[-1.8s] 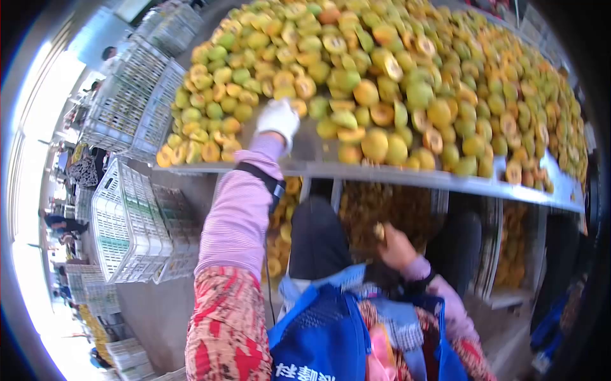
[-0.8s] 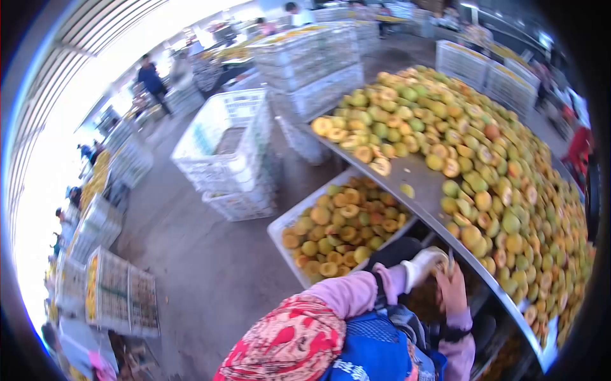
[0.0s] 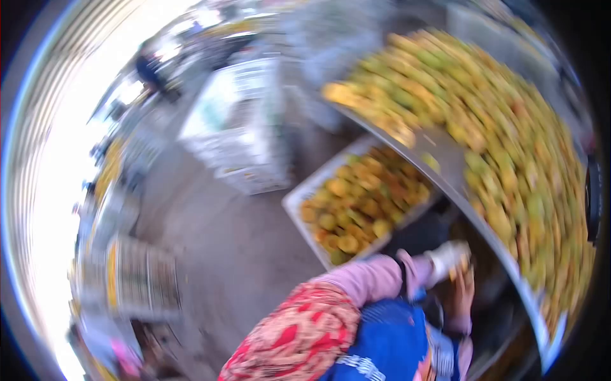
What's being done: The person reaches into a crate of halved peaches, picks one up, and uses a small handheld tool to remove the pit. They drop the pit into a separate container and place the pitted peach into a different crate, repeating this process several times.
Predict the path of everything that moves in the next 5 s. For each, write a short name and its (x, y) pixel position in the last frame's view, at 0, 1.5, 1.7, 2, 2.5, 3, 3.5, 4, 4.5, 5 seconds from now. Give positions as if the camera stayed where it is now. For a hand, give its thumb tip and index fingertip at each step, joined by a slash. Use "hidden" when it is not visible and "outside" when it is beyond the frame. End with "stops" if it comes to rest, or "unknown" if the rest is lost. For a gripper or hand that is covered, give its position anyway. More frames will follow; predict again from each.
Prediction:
wooden-handled pitting tool: (465, 268) (463, 282) (463, 284) (463, 285) (453, 280) (471, 270) (473, 271) (468, 277) (467, 270) (461, 273)
yellow-orange peach half: (458, 266) (483, 280) (483, 281) (482, 283) hidden hidden hidden hidden hidden hidden
yellow-orange peach half: (495, 218) (495, 218) (495, 218) (495, 218) (495, 218) (502, 216) (468, 252) (472, 259) (467, 255) (466, 260)
left hand: (463, 249)/(464, 258) (479, 258)/(474, 265) (478, 259)/(474, 265) (480, 259)/(474, 270) (441, 204)/(440, 192) (503, 229)/(506, 211) (480, 260)/(482, 248) (477, 248)/(483, 252) (478, 241)/(480, 249) (482, 248)/(479, 255)
right hand: (460, 272)/(462, 259) (451, 290)/(450, 290) (450, 291)/(453, 296) (453, 295)/(455, 295) (445, 292)/(450, 290) (461, 281)/(469, 279) (464, 281)/(473, 280) (460, 278)/(463, 278) (460, 274)/(465, 275) (453, 276)/(455, 271)

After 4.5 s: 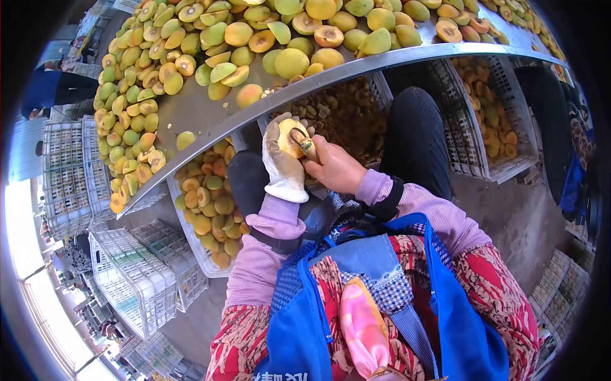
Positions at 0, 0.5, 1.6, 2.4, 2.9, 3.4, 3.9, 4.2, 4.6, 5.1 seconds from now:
wooden-handled pitting tool: (307, 147) (310, 154) (324, 157) (322, 139) (306, 144) (298, 134) (301, 152) (302, 156) (310, 161) (316, 169)
yellow-green peach half: (291, 63) (291, 63) (291, 63) (245, 62) (278, 147) (295, 139) (287, 145) (286, 148) (297, 151) (303, 158)
left hand: (270, 125)/(288, 117) (282, 122)/(295, 122) (200, 178)/(192, 179) (225, 54)/(242, 50) (252, 138)/(277, 127) (276, 131)/(289, 124) (261, 133)/(279, 125) (251, 133)/(282, 130) (280, 130)/(294, 134) (291, 140)/(296, 139)
right hand: (305, 163)/(314, 150) (305, 173)/(303, 162) (329, 172)/(331, 159) (323, 167)/(322, 163) (303, 160)/(314, 145) (295, 147)/(295, 131) (302, 170)/(309, 150) (308, 173)/(310, 158) (309, 181)/(309, 170) (321, 194)/(323, 192)

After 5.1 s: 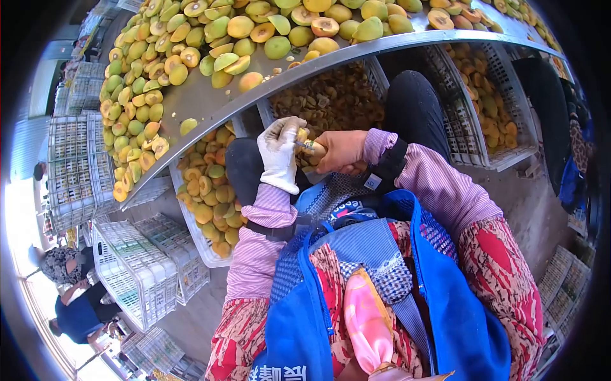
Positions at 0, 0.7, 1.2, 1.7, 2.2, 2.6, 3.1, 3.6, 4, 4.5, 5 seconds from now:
wooden-handled pitting tool: (313, 148) (309, 148) (316, 151) (318, 137) (314, 122) (309, 124) (315, 131) (327, 109) (333, 108) (323, 120) (311, 132)
pale green peach half: (225, 62) (225, 62) (225, 62) (225, 62) (232, 54) (282, 120) (288, 124) (310, 132) (312, 124) (299, 125) (295, 126)
left hand: (289, 119)/(294, 120) (285, 116)/(296, 120) (299, 122)/(316, 126) (187, 146)/(194, 140) (236, 55)/(226, 46) (296, 119)/(287, 109) (297, 130)/(290, 110) (302, 115)/(308, 116) (308, 127)/(310, 114) (276, 114)/(296, 109) (273, 115)/(292, 108)
right hand: (319, 172)/(321, 171) (310, 172)/(319, 167) (325, 177)/(332, 167) (329, 155)/(331, 140) (322, 137)/(327, 126) (316, 141)/(321, 127) (310, 144)/(318, 136) (322, 126)/(321, 116) (321, 124)/(320, 120) (313, 131)/(314, 132) (306, 148)/(315, 141)

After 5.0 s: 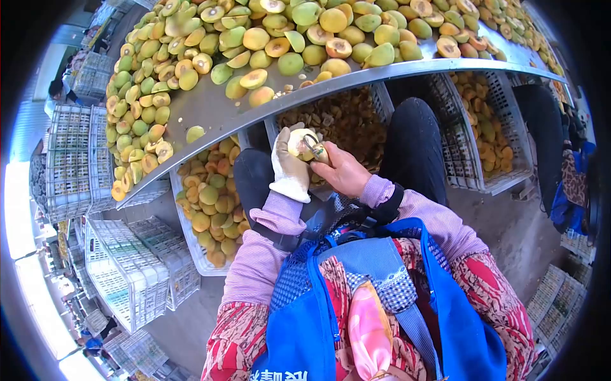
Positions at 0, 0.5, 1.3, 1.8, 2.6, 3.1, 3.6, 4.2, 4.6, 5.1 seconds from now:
wooden-handled pitting tool: (319, 151) (312, 156) (312, 159) (319, 167) (319, 173) (320, 153) (318, 126) (311, 158) (317, 162) (316, 167)
pale green peach half: (303, 144) (302, 144) (306, 148) (314, 151) (289, 154) hidden hidden hidden hidden hidden
yellow peach half: (253, 79) (253, 79) (253, 79) (253, 79) (253, 79) (256, 77) (291, 128) (297, 149) (304, 152) (303, 155)
left hand: (283, 131)/(301, 125) (284, 128)/(295, 130) (291, 130)/(299, 132) (306, 136)/(310, 136) (263, 137)/(279, 135) (251, 73)/(237, 70) (290, 116)/(294, 105) (266, 133)/(294, 130) (281, 124)/(303, 134) (284, 128)/(305, 139)
right hand: (313, 166)/(322, 160) (314, 172)/(314, 162) (319, 175)/(314, 166) (324, 191)/(322, 185) (330, 194)/(332, 190) (325, 167)/(330, 154) (307, 141)/(310, 139) (311, 174)/(318, 163) (313, 183)/(315, 175) (312, 189)/(314, 184)

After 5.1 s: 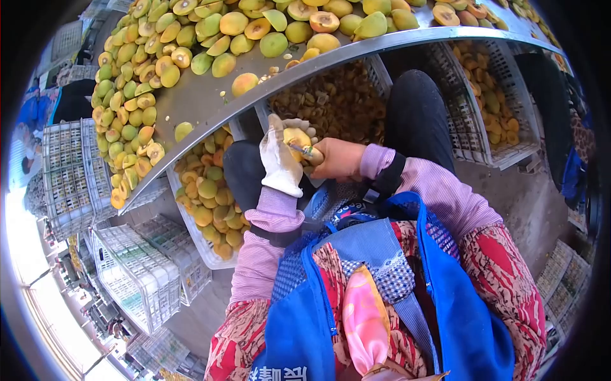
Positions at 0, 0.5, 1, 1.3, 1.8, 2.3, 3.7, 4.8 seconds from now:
wooden-handled pitting tool: (311, 153) (321, 137) (310, 144) (310, 138) (314, 132) (301, 138) (314, 125) (291, 137)
yellow peach half: (296, 142) (279, 138) hidden hidden hidden hidden hidden hidden
yellow-green peach half: (223, 65) (223, 65) (223, 65) (225, 62) (237, 64) (247, 112) hidden hidden
red-blushed peach half: (244, 85) (244, 85) (244, 85) (244, 85) (244, 85) (244, 85) (218, 68) (276, 124)
left hand: (271, 116)/(296, 124) (249, 117)/(272, 114) (188, 107)/(184, 105) (230, 62)/(211, 53) (243, 64)/(230, 57) (213, 103)/(249, 90) (207, 60)/(218, 58) (249, 115)/(272, 110)
right hand: (308, 177)/(311, 172) (321, 162)/(326, 159) (306, 161)/(313, 160) (306, 156)/(312, 154) (306, 148)/(315, 149) (295, 154)/(302, 153) (307, 142)/(314, 141) (291, 152)/(300, 142)

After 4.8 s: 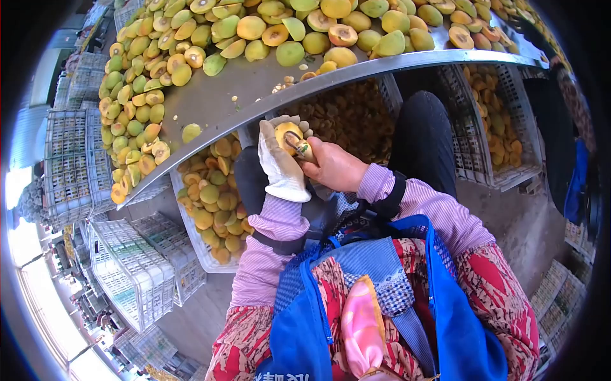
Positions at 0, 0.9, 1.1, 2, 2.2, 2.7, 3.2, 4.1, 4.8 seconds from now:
wooden-handled pitting tool: (303, 150) (320, 163) (324, 172) (325, 136) (327, 139) (336, 137) (302, 155) (312, 157) (319, 175)
red-blushed peach half: (288, 135) (307, 145) (308, 147) hidden hidden hidden hidden hidden hidden
yellow peach half: hidden hidden hidden hidden hidden hidden (278, 145) (299, 142) (309, 156)
left hand: (263, 124)/(285, 121) (292, 125)/(314, 131) (293, 126)/(312, 131) (276, 27)/(272, 17) (276, 38)/(266, 24) (276, 54)/(263, 38) (247, 132)/(275, 121) (273, 118)/(297, 128) (293, 129)/(312, 142)
right hand: (302, 165)/(310, 155) (324, 187)/(331, 181) (335, 193)/(339, 187) (333, 154)/(337, 138) (330, 153)/(336, 140) (331, 153)/(339, 142) (298, 173)/(310, 159) (310, 180)/(312, 172) (322, 201)/(328, 192)

